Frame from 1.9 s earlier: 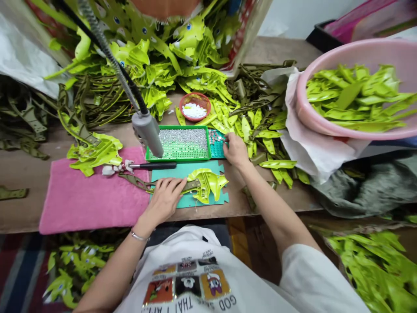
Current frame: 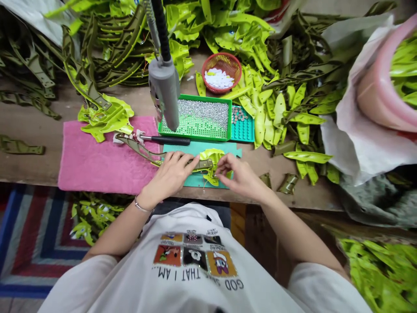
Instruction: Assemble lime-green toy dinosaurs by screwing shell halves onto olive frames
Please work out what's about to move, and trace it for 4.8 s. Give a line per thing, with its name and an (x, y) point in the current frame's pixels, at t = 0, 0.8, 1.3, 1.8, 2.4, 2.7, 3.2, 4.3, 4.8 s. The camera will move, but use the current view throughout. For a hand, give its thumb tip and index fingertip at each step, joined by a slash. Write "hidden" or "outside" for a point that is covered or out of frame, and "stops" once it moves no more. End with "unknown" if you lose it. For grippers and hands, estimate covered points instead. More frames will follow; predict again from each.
tiny flashing LED module: hidden hidden (196, 191) (204, 187) (212, 181) (216, 179) hidden (218, 184) (215, 182)
left hand: (186, 169)/(200, 158) (189, 172)/(199, 159) (199, 179)/(204, 167) (208, 176)/(208, 176) (208, 177)/(208, 170) (205, 176)/(204, 166) (199, 179)/(210, 172) (200, 188)/(208, 184) (202, 191)/(208, 186)
right hand: (219, 176)/(220, 169) (202, 176)/(202, 179) (204, 175)/(205, 179) (200, 184)/(207, 166) (214, 178)/(212, 172) (214, 176)/(213, 167) (214, 179)/(214, 169) (221, 188)/(220, 185) (218, 184)/(217, 182)

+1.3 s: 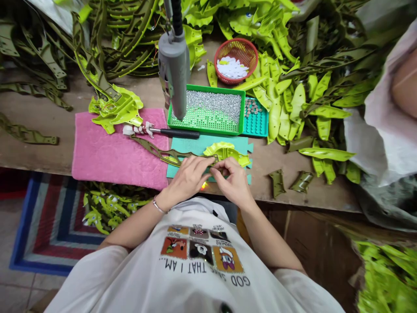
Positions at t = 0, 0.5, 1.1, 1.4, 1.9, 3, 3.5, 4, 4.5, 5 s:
tiny flashing LED module: (205, 184) (213, 181) (221, 176) (226, 173) hidden (227, 178) (224, 177) stops
left hand: (207, 172)/(213, 160) (218, 170)/(217, 170) (217, 171)/(217, 164) (214, 170)/(213, 160) (207, 173)/(220, 166) (208, 182)/(216, 178) (210, 185)/(217, 180) (211, 186)/(218, 177) (210, 185)/(220, 181) (210, 186)/(218, 181)
right hand: (213, 169)/(214, 173) (209, 178)/(216, 159) (223, 172)/(222, 166) (223, 171)/(223, 160) (223, 173)/(224, 163) (231, 183)/(230, 179) (227, 179)/(227, 176) (229, 180)/(223, 180) (228, 178)/(226, 176) (228, 179)/(225, 179)

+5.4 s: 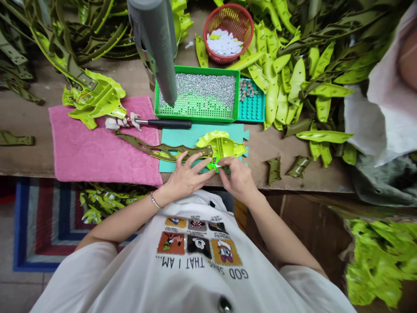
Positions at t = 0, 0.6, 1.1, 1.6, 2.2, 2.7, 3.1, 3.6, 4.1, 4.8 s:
long olive plastic frame: (163, 152) (163, 152) (163, 151) (163, 152) (164, 151) (163, 149) (163, 150) (163, 150) (164, 150) (147, 146)
lime dinosaur shell half, hollow side showing: (220, 148) (220, 148) (219, 147) (219, 147) (220, 147) (220, 148) (220, 148) (220, 146) (221, 148) (225, 162)
lime dinosaur shell half with blue eye: hidden hidden hidden hidden hidden hidden hidden (304, 7) outside (223, 145)
left hand: (206, 178)/(213, 173) (206, 178)/(213, 172) (208, 179)/(215, 168) (208, 176)/(214, 168) (210, 180)/(216, 168) (210, 175)/(217, 168) (210, 176)/(216, 168) (208, 175)/(216, 163) (206, 173)/(212, 156) (194, 163)/(199, 134)
right hand: (221, 168)/(218, 168) (220, 168)/(219, 168) (221, 169)/(226, 174) (221, 169)/(227, 173) (221, 168)/(227, 172) (285, 24)/(284, 22) (281, 16)/(294, 5) (308, 13)/(306, 14) outside (267, 187)/(275, 176)

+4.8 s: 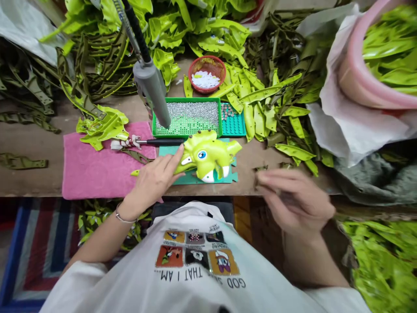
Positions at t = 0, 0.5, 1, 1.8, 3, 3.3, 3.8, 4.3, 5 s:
long olive plastic frame: (147, 161) (148, 161) (150, 161) (152, 163) (165, 151) (160, 150) (156, 162) (157, 161) (153, 163)
lime dinosaur shell half, hollow side showing: (212, 170) (210, 170) (210, 169) (211, 169) (214, 147) (210, 148) (209, 168) (207, 172) (211, 173)
lime dinosaur shell half with blue eye: (208, 156) (210, 162) (210, 162) (210, 162) (214, 143) (210, 144) (209, 162) (209, 167) (210, 168)
left hand: (186, 173)/(188, 149) (192, 171)/(190, 153) (191, 170)/(191, 155) (192, 171)/(194, 158) (158, 154)/(159, 144) (159, 155)/(160, 144) (153, 170)/(156, 158) (210, 186)/(209, 153) (194, 175)/(199, 154)
right hand: (246, 189)/(245, 176) (232, 165)/(226, 156) (231, 164)/(224, 157) (225, 158)/(225, 156) (187, 149)/(184, 142) (178, 148)/(178, 147) (167, 172)/(160, 169) (226, 149)/(223, 151) (228, 173)/(232, 160)

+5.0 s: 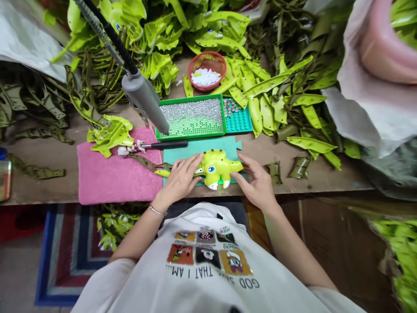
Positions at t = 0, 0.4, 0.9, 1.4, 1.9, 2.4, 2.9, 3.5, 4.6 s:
long olive plastic frame: (158, 167) (158, 167) (153, 165) (153, 165) (159, 166) (157, 168) (153, 170) (136, 173) (120, 163)
lime dinosaur shell half, hollow side showing: (217, 173) (216, 174) (210, 171) (210, 171) (213, 171) (215, 173) (210, 176) (194, 177) (186, 176)
lime dinosaur shell half with blue eye: (216, 168) (216, 168) (210, 166) (210, 166) (213, 165) (214, 167) (209, 171) (194, 171) (185, 170)
long olive plastic frame: hidden hidden hidden outside (315, 116) (292, 131) (283, 137) (268, 140) (260, 146)
left hand: (200, 177)/(203, 155) (200, 174)/(203, 156) (192, 173)/(198, 150) (174, 149)/(177, 141) (217, 191)/(210, 151) (213, 184)/(213, 155) (206, 185)/(208, 158) (189, 194)/(193, 198) (181, 177)/(180, 173)
right hand: (235, 173)/(238, 159) (230, 171)/(230, 160) (290, 107)/(288, 92) (404, 43)/outside (271, 145)/(276, 138) (262, 146)/(254, 145) (233, 162)/(228, 160) (218, 165)/(220, 161) (211, 178)/(202, 171)

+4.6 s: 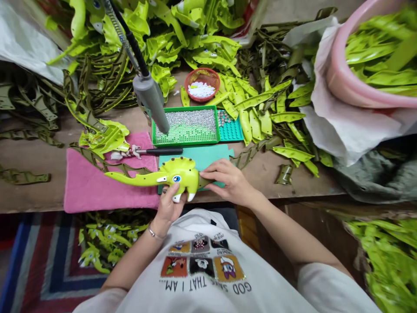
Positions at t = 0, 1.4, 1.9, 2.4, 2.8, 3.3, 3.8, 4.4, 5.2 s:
long olive plastic frame: (117, 167) (128, 161) (129, 162) (118, 170) stops
lime dinosaur shell half, hollow side showing: (182, 181) (172, 182) (169, 177) (158, 179) (157, 182) (157, 183) (157, 184) (159, 183) (161, 184)
lime dinosaur shell half with blue eye: (181, 176) (171, 177) (168, 172) (156, 175) (156, 178) (156, 179) (156, 180) (159, 178) (160, 179)
long olive plastic frame: (251, 154) (227, 172) (238, 162) (224, 161) (226, 164) (226, 166) (224, 166) (220, 166) (224, 159)
small lime leaf-shaped cover: (293, 154) (288, 148) (243, 164) (222, 170) (223, 168) (224, 169) (220, 170) (216, 170) hidden
small lime leaf-shaped cover: (296, 162) (296, 162) (296, 162) (296, 162) (296, 162) (296, 162) (296, 162) (294, 153) (204, 164)
left hand: (178, 182)/(177, 178) (202, 182)/(207, 168) (203, 181)/(207, 170) (198, 183)/(195, 170) (199, 190)/(195, 174) (199, 192)/(194, 175) (197, 188)/(195, 174) (198, 185)/(197, 171) (211, 173)/(213, 170)
right hand: (206, 184)/(199, 176) (288, 147)/(282, 140) (246, 153)/(245, 152) (215, 180)/(218, 165) (218, 179)/(219, 167) (220, 179)/(221, 169) (216, 176)/(219, 161) (280, 156)/(280, 150) (219, 173)/(218, 170)

